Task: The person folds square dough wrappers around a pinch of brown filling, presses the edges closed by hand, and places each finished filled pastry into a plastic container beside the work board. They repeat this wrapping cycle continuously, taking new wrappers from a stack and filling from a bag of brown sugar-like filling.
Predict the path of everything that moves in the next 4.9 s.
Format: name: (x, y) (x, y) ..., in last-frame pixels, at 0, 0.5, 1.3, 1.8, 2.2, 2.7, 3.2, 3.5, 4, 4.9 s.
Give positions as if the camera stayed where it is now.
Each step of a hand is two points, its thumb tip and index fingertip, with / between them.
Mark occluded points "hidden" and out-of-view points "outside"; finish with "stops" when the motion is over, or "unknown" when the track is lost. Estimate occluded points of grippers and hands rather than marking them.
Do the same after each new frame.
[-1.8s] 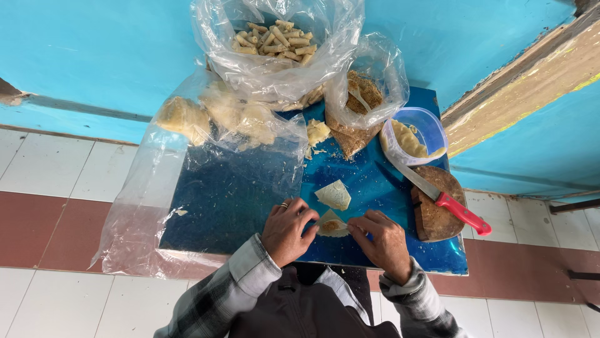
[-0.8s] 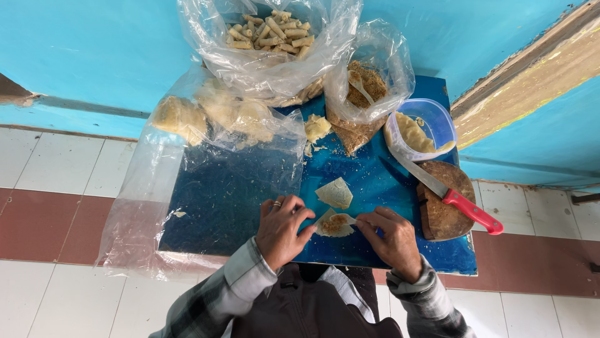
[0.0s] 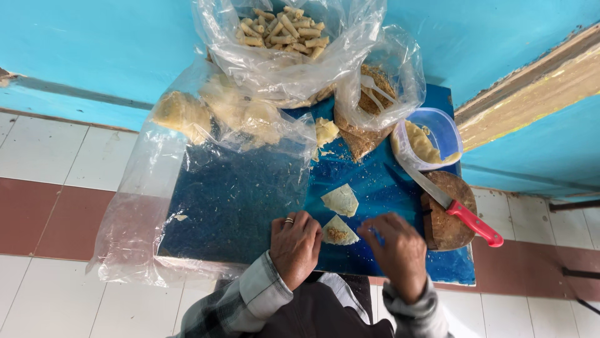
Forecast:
pale dough wrapper: (338, 232) (336, 231) (333, 226) (329, 224) (332, 223) (330, 222) hidden hidden hidden hidden
left hand: (319, 235)/(316, 233) (321, 234)/(316, 234) (321, 242)/(328, 239) (325, 228)/(324, 224) (326, 223)/(323, 221) (326, 223)/(323, 224) (328, 226)/(329, 221) (329, 219)/(326, 215) (329, 219)/(329, 209) (329, 200)/(323, 196)
right hand: (360, 227)/(366, 223) (350, 238)/(356, 232) (336, 252)/(338, 233) (331, 233)/(338, 226) (336, 241)/(337, 230) (335, 227)/(338, 222) (335, 223)/(338, 219) (338, 223)/(338, 216) (341, 219)/(340, 210) (449, 92)/(446, 77)

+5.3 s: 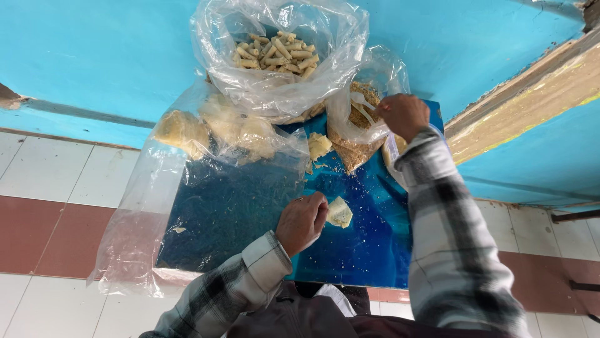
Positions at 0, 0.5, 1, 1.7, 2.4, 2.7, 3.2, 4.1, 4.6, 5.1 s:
small clear plastic spoon: (366, 102) (367, 97) hidden hidden (383, 121) (384, 126) (343, 214) hidden hidden hidden
left hand: (328, 210)/(323, 208) (322, 214)/(320, 207) (321, 213)/(318, 206) (321, 212)/(316, 205) (320, 215)/(315, 204) (319, 213)/(313, 202) (325, 220)/(319, 204) (314, 219)/(310, 216) (319, 221)/(314, 218) (323, 222)/(323, 211)
right hand: (372, 109)/(377, 108) (374, 93)/(379, 97) (371, 91)/(373, 95) (363, 114)/(359, 118) (396, 117)/(395, 119) (400, 128)/(395, 131) (356, 216)/(354, 212) (388, 110)/(385, 109) (344, 217)/(351, 211) (344, 222)/(350, 215)

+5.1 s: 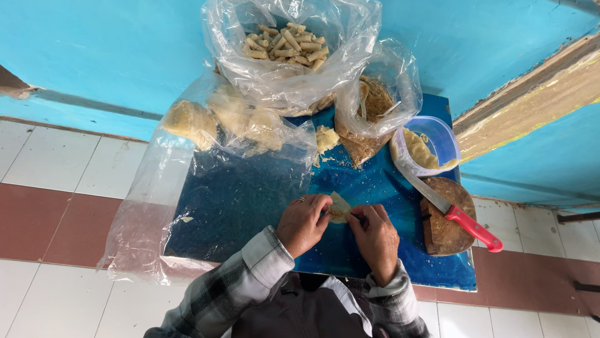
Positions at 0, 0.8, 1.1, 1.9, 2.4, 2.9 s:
pale dough wrapper: (338, 208) (340, 208) (341, 207) (343, 210) (343, 221) (340, 221)
left hand: (328, 216)/(328, 205) (330, 222)/(331, 215) (331, 221)/(332, 214) (334, 221)/(333, 216) (334, 231)/(333, 226) (334, 231)/(332, 226)
right hand: (349, 217)/(355, 210) (347, 218)/(354, 209) (348, 215)/(355, 203) (351, 217)/(362, 203) (353, 221)/(358, 214) (348, 232)/(356, 217)

